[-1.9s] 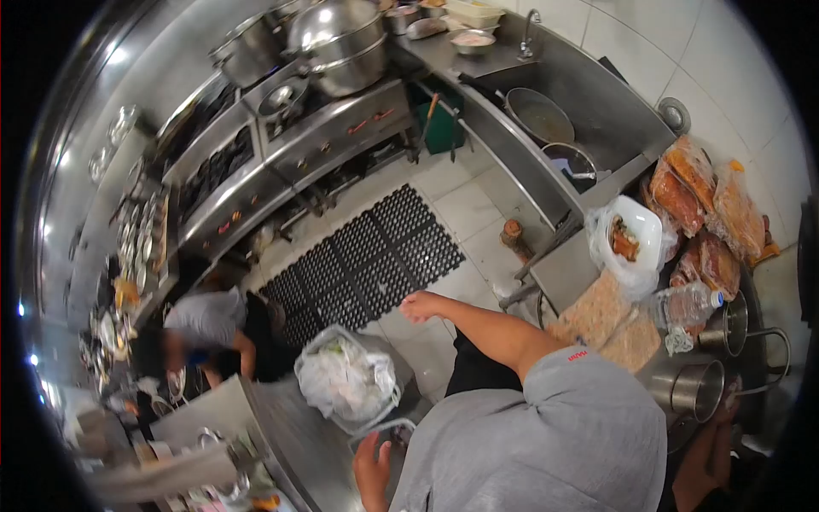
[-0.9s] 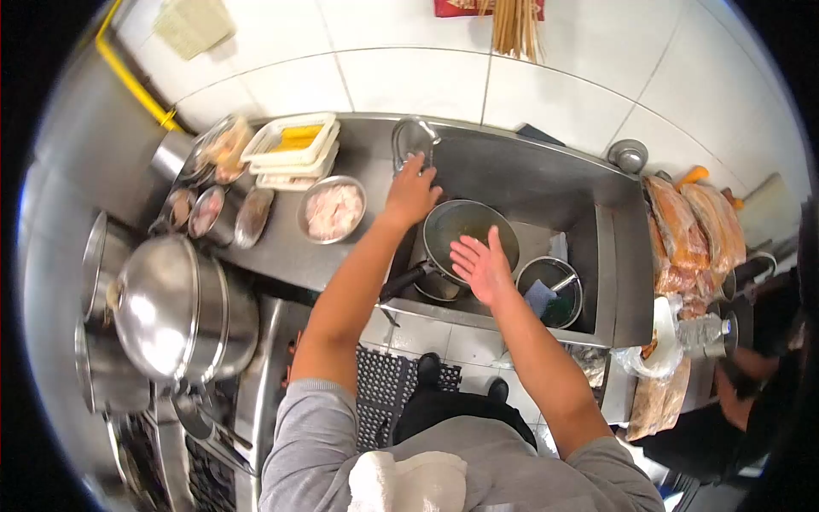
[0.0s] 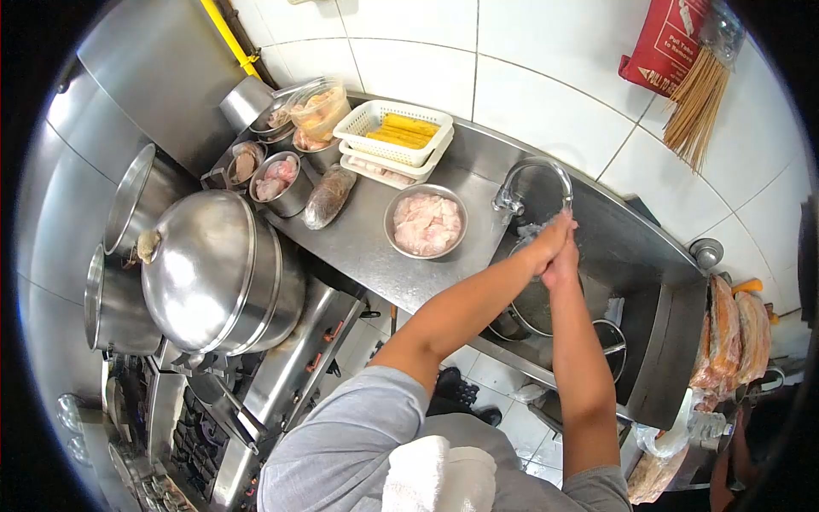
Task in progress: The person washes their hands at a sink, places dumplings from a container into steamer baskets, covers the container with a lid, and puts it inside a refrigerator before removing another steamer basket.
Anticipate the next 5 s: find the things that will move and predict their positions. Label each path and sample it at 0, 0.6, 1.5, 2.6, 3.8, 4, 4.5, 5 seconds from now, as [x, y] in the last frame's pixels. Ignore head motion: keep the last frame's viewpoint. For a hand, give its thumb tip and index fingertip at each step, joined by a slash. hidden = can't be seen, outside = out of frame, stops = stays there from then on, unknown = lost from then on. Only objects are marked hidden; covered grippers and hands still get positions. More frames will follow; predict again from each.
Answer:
left hand: [569, 211]/[571, 217] [572, 204]/[573, 211] [516, 273]/[524, 277] [536, 309]/[535, 287] outside outside outside outside
right hand: [568, 217]/[552, 212] [577, 198]/[556, 204] [557, 221]/[535, 232] [531, 490]/[537, 485] outside outside outside outside

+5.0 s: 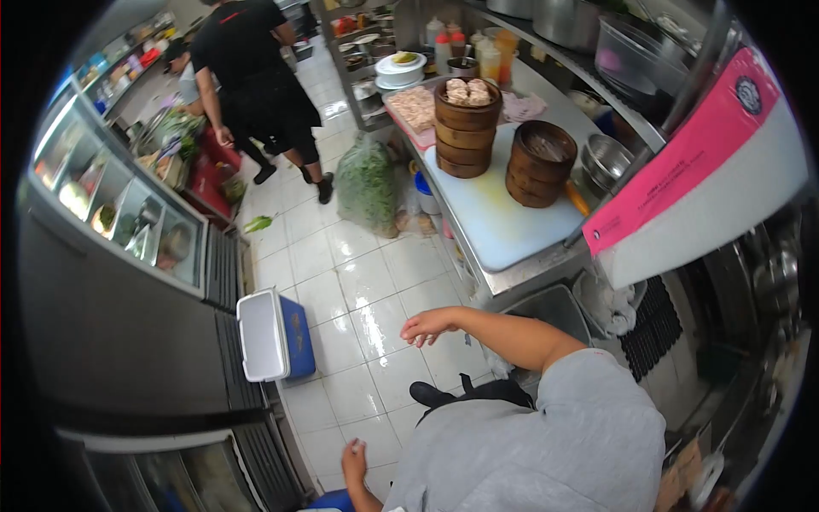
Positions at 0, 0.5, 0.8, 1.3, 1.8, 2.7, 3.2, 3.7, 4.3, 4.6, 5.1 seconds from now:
dark bamboo steamer basket: [544, 148] [541, 149] [547, 149] [516, 214] [503, 222] stops
dark bamboo steamer basket: [536, 177] [536, 177] [536, 177] [536, 177] [536, 177] [517, 126] [513, 121] stops
left hand: [364, 441]/[356, 438] [336, 331]/[332, 321] [346, 315]/[342, 307] [380, 262]/[381, 255] [356, 283]/[356, 275] [359, 291]/[357, 282] [366, 248]/[366, 242] [385, 186]/[391, 179] [406, 187]/[410, 183] [376, 206]/[375, 204] [388, 185]/[390, 182]
right hand: [405, 332]/[406, 334] [531, 164]/[549, 144] [537, 166]/[553, 158] [514, 242]/[523, 227] [525, 211]/[546, 194] [521, 143]/[529, 133] [508, 136]/[514, 131] outside unknown

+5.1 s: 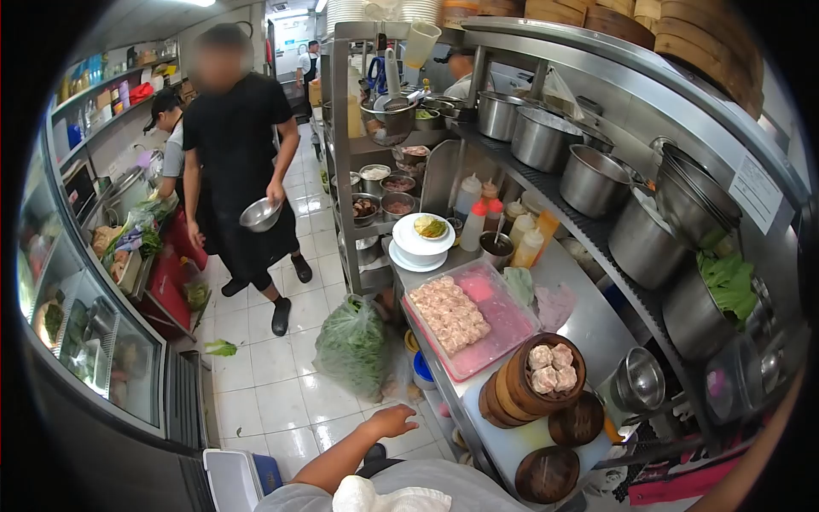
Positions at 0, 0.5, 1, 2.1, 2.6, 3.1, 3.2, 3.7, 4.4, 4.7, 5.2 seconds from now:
clear plastic liner sheet: hidden hidden [595, 303] [598, 322] [580, 363] [567, 370] stops
clear plastic liner sheet: hidden hidden hidden [560, 320] [447, 323] [389, 376] [400, 382] [421, 399] [418, 410] stops
left hand: [416, 424]/[413, 412] [435, 334]/[438, 327] [540, 256]/[586, 257] [567, 299]/[567, 301] [439, 316]/[440, 313] [380, 372]/[382, 369] [391, 375]/[392, 372] [414, 388]/[416, 387] [413, 395]/[415, 394] stops

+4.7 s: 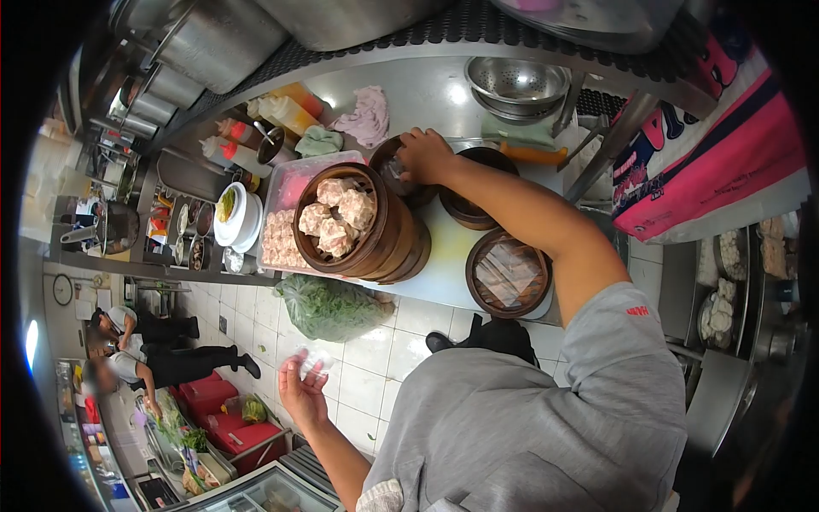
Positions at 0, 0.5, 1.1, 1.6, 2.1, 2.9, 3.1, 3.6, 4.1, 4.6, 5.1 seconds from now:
clear plastic liner sheet: [310, 362] [312, 358] [315, 351] [317, 351] [319, 351] [413, 318] [433, 280] [465, 178] [474, 188] [470, 190] [470, 193]
right hand: [406, 174]/[408, 155] [404, 177]/[395, 150] [405, 176]/[394, 143] [406, 168]/[407, 156] [405, 125]/[402, 125] [423, 303]/[421, 300] [445, 272]/[444, 270] [474, 170]/[475, 170] [476, 181]/[481, 171] [467, 167]/[485, 152] [479, 168]/[477, 164]

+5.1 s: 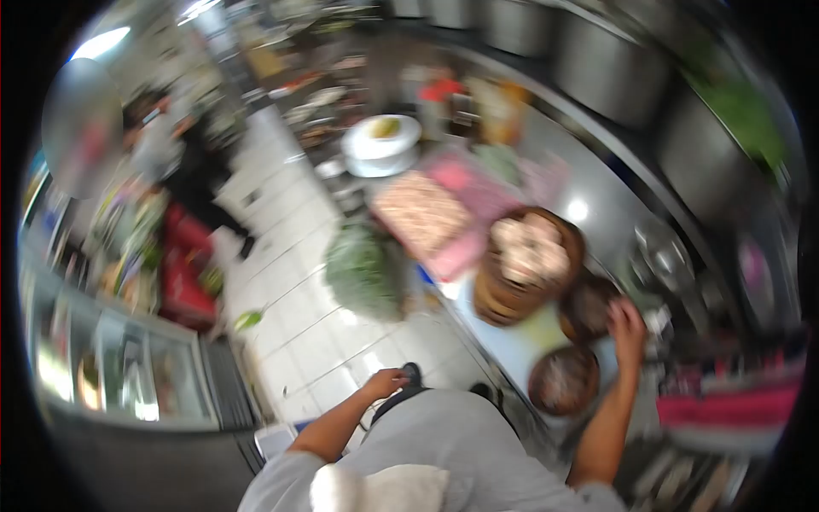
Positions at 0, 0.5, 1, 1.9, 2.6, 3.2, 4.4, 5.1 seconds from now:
left hand: [407, 377]/[404, 375] [416, 359]/[413, 356] [428, 354]/[426, 346] [428, 357]/[427, 348] [426, 356]/[427, 345] [424, 357]/[425, 341] [338, 342]/[287, 271] [289, 277]/[216, 213]
right hand: [616, 302]/[614, 298] [543, 340]/[540, 334] [518, 370]/[513, 359] [461, 400]/[458, 381] [450, 401]/[444, 383] [454, 402]/[450, 381] [448, 415]/[446, 394] [445, 412]/[445, 391]

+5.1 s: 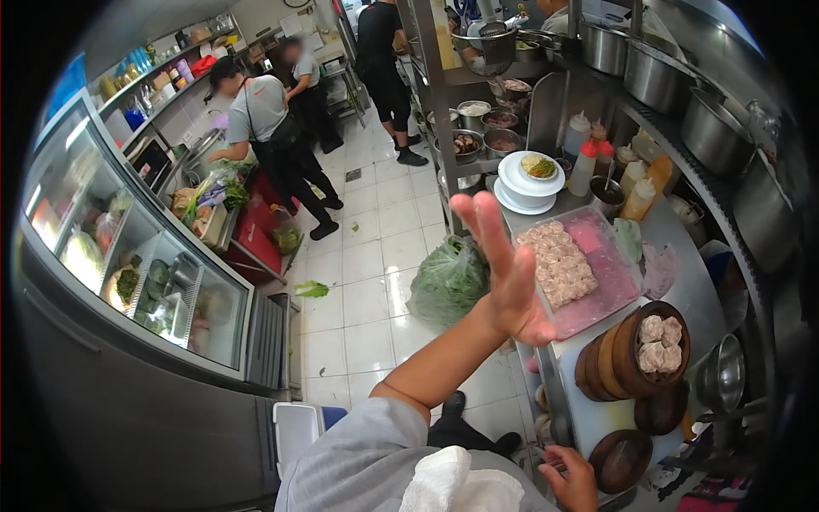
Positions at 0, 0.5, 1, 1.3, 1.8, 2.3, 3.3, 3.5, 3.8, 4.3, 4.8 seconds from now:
left hand: [546, 340]/[520, 247] [556, 336]/[557, 257] [433, 378]/[432, 363] [384, 455]/[375, 452] [485, 373]/[483, 367] [421, 374]/[415, 371] [588, 358]/[584, 343] [609, 386]/[603, 367] [581, 368]/[581, 352] [604, 333]/[601, 332] [597, 339]/[602, 340]
right hand: [543, 468]/[549, 450] [546, 468]/[552, 450] [565, 465]/[573, 444] [560, 467]/[561, 447] [520, 432]/[526, 409] [500, 418]/[512, 398] [691, 404]/[684, 382] [673, 396]/[671, 373] [675, 394]/[667, 379] [665, 388]/[661, 369] [658, 396]/[653, 384]

